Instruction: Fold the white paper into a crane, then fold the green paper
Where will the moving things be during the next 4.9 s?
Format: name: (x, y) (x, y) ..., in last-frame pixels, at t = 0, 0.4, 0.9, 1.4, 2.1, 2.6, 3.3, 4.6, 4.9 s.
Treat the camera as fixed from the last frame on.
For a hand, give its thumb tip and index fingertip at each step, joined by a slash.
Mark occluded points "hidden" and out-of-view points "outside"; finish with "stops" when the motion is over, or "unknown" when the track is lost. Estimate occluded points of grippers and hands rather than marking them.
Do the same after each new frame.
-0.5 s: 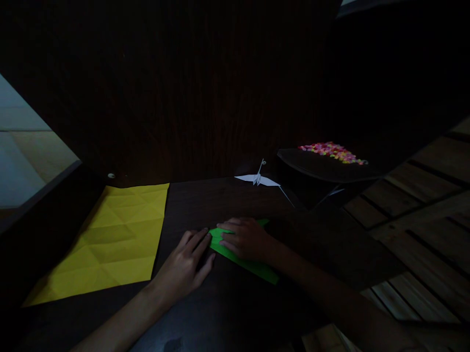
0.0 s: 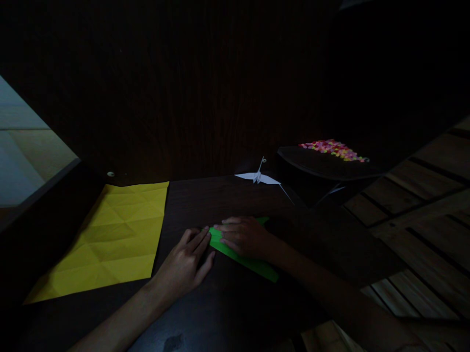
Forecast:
green folded paper: (242, 245) (240, 243) (228, 219) (221, 221) (214, 227) stops
left hand: (212, 253)/(217, 235) (201, 237)/(205, 230) (209, 248)/(211, 247) (207, 251)/(215, 236) (212, 254)/(214, 234) (213, 253)/(217, 231) (214, 252)/(217, 229) (217, 265)/(217, 229) (217, 265)/(217, 228)
right hand: (221, 240)/(214, 233) (220, 253)/(220, 241) (229, 232)/(214, 235) (225, 229)/(215, 231) (217, 241)/(215, 230) (217, 241)/(214, 230) (216, 240)/(210, 228) stops

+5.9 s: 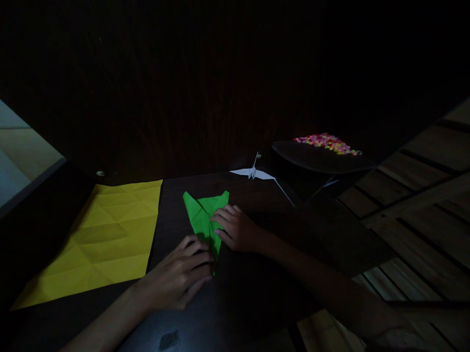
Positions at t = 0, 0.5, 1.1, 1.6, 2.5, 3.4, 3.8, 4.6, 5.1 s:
left hand: (212, 275)/(218, 277) (204, 267)/(213, 276) (212, 262)/(220, 234) (217, 273)/(219, 232) (208, 250)/(197, 214) (208, 251)/(207, 227) (209, 251)/(207, 227) (212, 256)/(206, 226) (218, 271)/(206, 224)

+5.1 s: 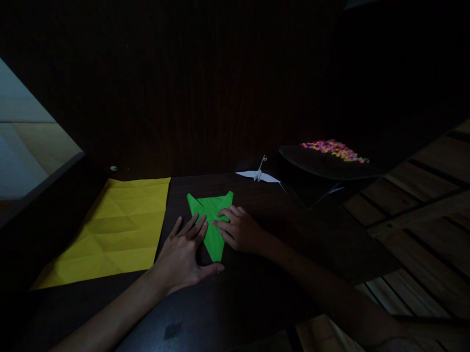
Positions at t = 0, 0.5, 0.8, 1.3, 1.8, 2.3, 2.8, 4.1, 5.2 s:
green folded paper: (212, 222) (212, 222) (212, 222) (210, 219) (210, 219) (198, 186) (228, 220) stops
left hand: (222, 268)/(211, 223) (212, 244)/(200, 214) (205, 233)/(198, 229) (205, 229)/(199, 222) (207, 228)/(203, 225) (192, 222)/(193, 214) (201, 241)/(211, 230) (205, 237)/(215, 232) (197, 235)/(212, 231)
right hand: (219, 231)/(212, 224) (213, 242)/(212, 225) (212, 240)/(213, 225) (211, 238)/(211, 222) (210, 237)/(208, 225) (223, 216)/(218, 215) (241, 196)/(242, 198) (212, 236)/(214, 228) (211, 235)/(212, 228)

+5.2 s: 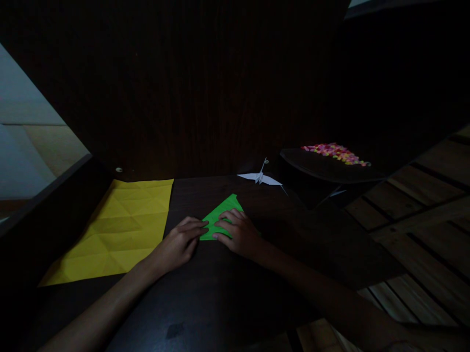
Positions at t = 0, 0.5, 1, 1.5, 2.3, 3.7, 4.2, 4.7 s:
green folded paper: (227, 223) (212, 223) (212, 223) (211, 223) (212, 223) (224, 220) (227, 225) (235, 232)
left hand: (199, 236)/(214, 232) (213, 260)/(222, 251) (221, 259)/(220, 250) (221, 260)/(226, 244) (221, 262)/(231, 249) (208, 250)/(218, 244) (207, 240)/(210, 233) (213, 250)/(217, 251)
right hand: (213, 236)/(214, 229) (222, 227)/(216, 224) (222, 228)/(216, 220) (226, 220)/(222, 204) (224, 233)/(229, 196) (217, 248)/(213, 239) (217, 238)/(208, 227) (221, 244)/(223, 244)

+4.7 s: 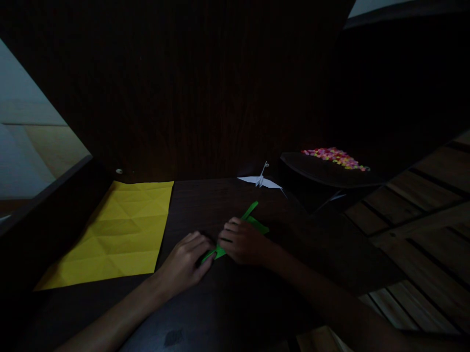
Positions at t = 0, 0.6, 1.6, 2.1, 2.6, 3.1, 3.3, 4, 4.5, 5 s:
green folded paper: (235, 236) (237, 233) (220, 218) (215, 219) (215, 219) (217, 223) (218, 225) (224, 223) (234, 229) (234, 229)
left hand: (212, 254)/(217, 255) (208, 248)/(214, 245) (216, 258)/(216, 255) (214, 253)/(220, 238) (214, 253)/(224, 238) (215, 258)/(227, 245) (218, 258)/(230, 247) (211, 253)/(216, 253) (210, 253)/(214, 251) (218, 261)/(213, 256)
right hand: (221, 248)/(223, 248) (219, 248)/(216, 239) (218, 232)/(218, 225) (219, 231)/(216, 224) (221, 228)/(216, 220) (228, 219)/(223, 209) (231, 215)/(226, 207) (224, 244)/(218, 237) (219, 244)/(217, 240) (217, 246)/(218, 242)

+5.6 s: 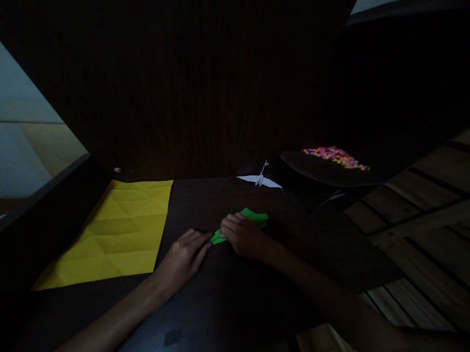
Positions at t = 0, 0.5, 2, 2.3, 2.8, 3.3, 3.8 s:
green folded paper: (237, 227) (236, 227) (237, 230) (239, 230) (237, 230) (238, 229) (225, 227)
left hand: (210, 244)/(218, 238) (209, 242)/(212, 239) (208, 244)/(211, 247) (208, 244)/(210, 248) (210, 245)/(214, 240) (209, 245)/(214, 244) (206, 232)/(207, 222)
right hand: (221, 234)/(222, 237) (222, 231)/(221, 234) (219, 244)/(226, 239) (220, 237)/(225, 238) (219, 244)/(216, 232) (221, 244)/(224, 238) (227, 230)/(230, 232)

